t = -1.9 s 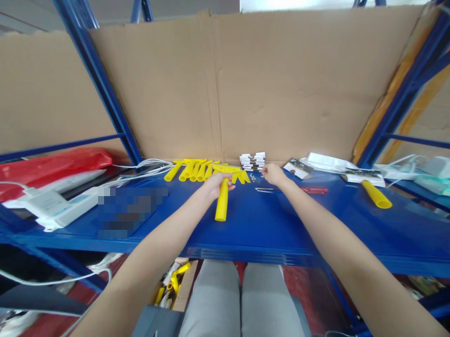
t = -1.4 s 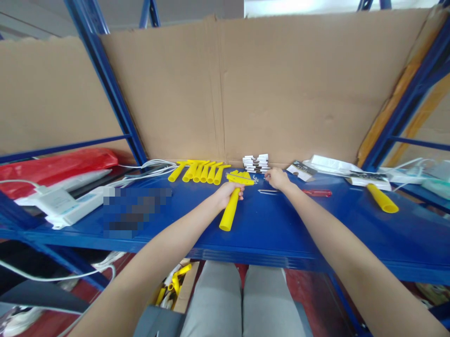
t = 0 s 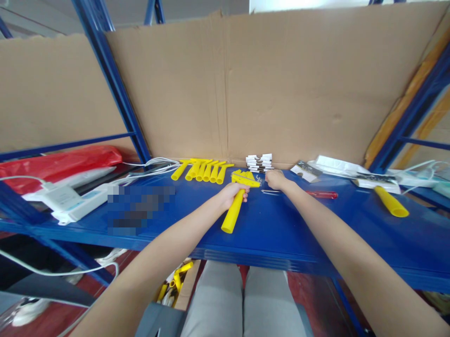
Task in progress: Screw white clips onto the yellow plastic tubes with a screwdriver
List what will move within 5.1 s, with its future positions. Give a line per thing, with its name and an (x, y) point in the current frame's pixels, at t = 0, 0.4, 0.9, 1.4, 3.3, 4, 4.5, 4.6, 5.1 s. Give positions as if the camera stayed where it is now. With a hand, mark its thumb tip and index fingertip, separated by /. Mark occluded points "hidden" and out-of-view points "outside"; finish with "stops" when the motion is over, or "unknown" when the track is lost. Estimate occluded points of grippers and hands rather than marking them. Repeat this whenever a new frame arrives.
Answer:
red-handled screwdriver: (309, 194) (309, 194) (309, 194) (309, 194) (297, 194) (290, 181) stops
right hand: (268, 181)/(266, 181) (257, 175)/(256, 175) (248, 181)/(253, 181) (247, 183)/(255, 182) (305, 195)/(310, 197) (299, 183)/(305, 184) (300, 183)/(305, 184) (301, 183)/(305, 184) (300, 181)/(303, 182)

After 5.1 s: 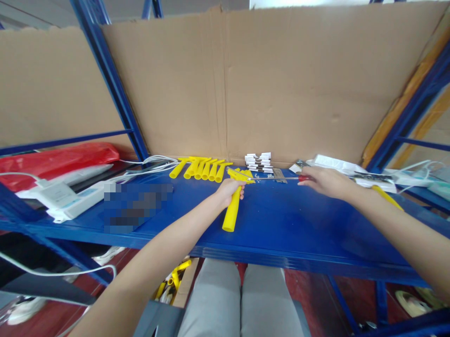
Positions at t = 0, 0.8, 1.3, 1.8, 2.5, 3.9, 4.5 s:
yellow T-shaped plastic tube: (233, 205) (220, 199) stops
red-handled screwdriver: (288, 178) (274, 179) (273, 182) (274, 182) (272, 182) (270, 185) (271, 186)
left hand: (246, 184)/(243, 182) (234, 179)/(233, 177) (234, 180)/(234, 180) stops
right hand: (298, 180)/(301, 181) (283, 182)/(285, 179) (284, 185)/(284, 182) (284, 185)/(285, 182) (285, 185)/(286, 183) (281, 188)/(283, 185) (281, 190)/(283, 187)

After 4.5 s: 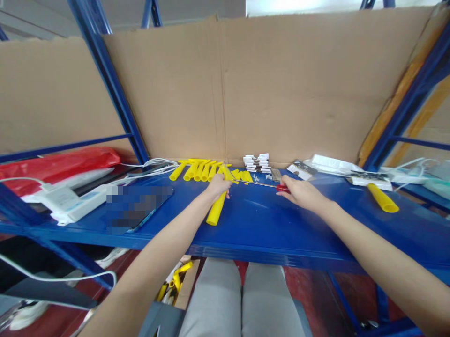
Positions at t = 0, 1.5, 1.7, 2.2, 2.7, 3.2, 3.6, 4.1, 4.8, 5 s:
right hand: (279, 190)/(280, 187) (281, 186)/(282, 185) (279, 188)/(282, 187) (278, 189)/(279, 187) (278, 190)/(279, 188) (277, 190)/(279, 190) (279, 188)/(282, 188) (278, 190)/(281, 189) (279, 194)/(282, 196) (278, 194)/(280, 196)

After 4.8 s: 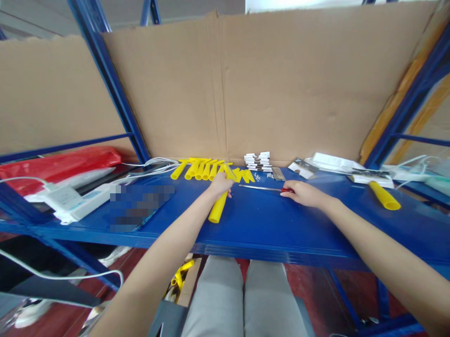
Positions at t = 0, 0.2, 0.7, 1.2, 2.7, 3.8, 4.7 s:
yellow T-shaped plastic tube: (221, 200) (223, 200) (228, 199) (224, 200) (223, 205) (224, 191) (223, 191)
left hand: (235, 182)/(236, 181) (236, 182)/(237, 179) (239, 184)/(237, 175) (238, 186)/(241, 175) (238, 190)/(244, 179) (238, 191)/(247, 176) (237, 191)/(245, 172)
right hand: (281, 192)/(284, 194) (279, 192)/(281, 194) (276, 190)/(276, 188) (260, 181)/(260, 182) (254, 180)/(245, 184) (253, 183)/(251, 191) (247, 183)/(251, 185)

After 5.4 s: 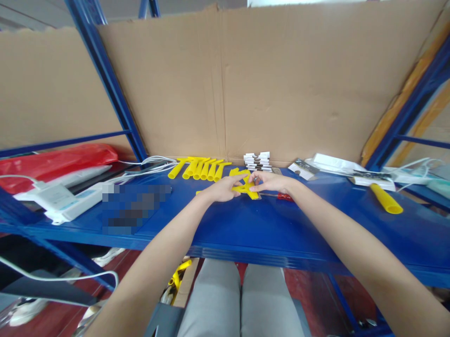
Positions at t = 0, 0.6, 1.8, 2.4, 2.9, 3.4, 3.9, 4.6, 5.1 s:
yellow T-shaped plastic tube: (224, 192) (224, 192) (224, 192) (223, 192) (223, 192) (223, 191) (229, 187) (232, 197) (235, 201)
left hand: (239, 193)/(249, 174) (241, 194)/(251, 171) (239, 192)/(244, 187) (237, 194)/(243, 188) (237, 192)/(243, 187) (238, 189)/(252, 180) (245, 184)/(254, 172) (245, 178)/(243, 170) (249, 184)/(247, 179)
right hand: (250, 191)/(250, 183) (250, 194)/(248, 184) (253, 186)/(254, 185) (252, 188)/(254, 192) (256, 187)/(251, 193) (259, 173)/(257, 165) (254, 168)/(253, 166) (266, 175)/(267, 175) (265, 175)/(265, 173)

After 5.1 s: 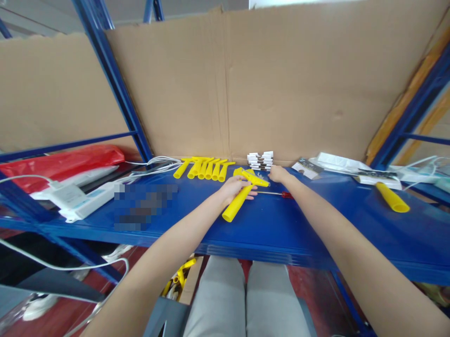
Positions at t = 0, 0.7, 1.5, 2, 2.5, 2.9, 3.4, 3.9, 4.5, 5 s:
left hand: (254, 183)/(251, 178) (254, 191)/(259, 185) (255, 191)/(262, 188) (255, 192)/(263, 190) (255, 192)/(262, 190) (255, 192)/(263, 191) (254, 191)/(262, 188) (254, 187)/(260, 182) (249, 182)/(253, 178) (245, 181)/(249, 177)
right hand: (269, 174)/(268, 173) (253, 175)/(255, 177) (254, 179)/(256, 181) (254, 180)/(251, 182) (252, 182)/(253, 184) (252, 179)/(259, 184) (250, 182)/(259, 185) (244, 181)/(252, 184) (287, 195)/(294, 197) (298, 193)/(300, 195)

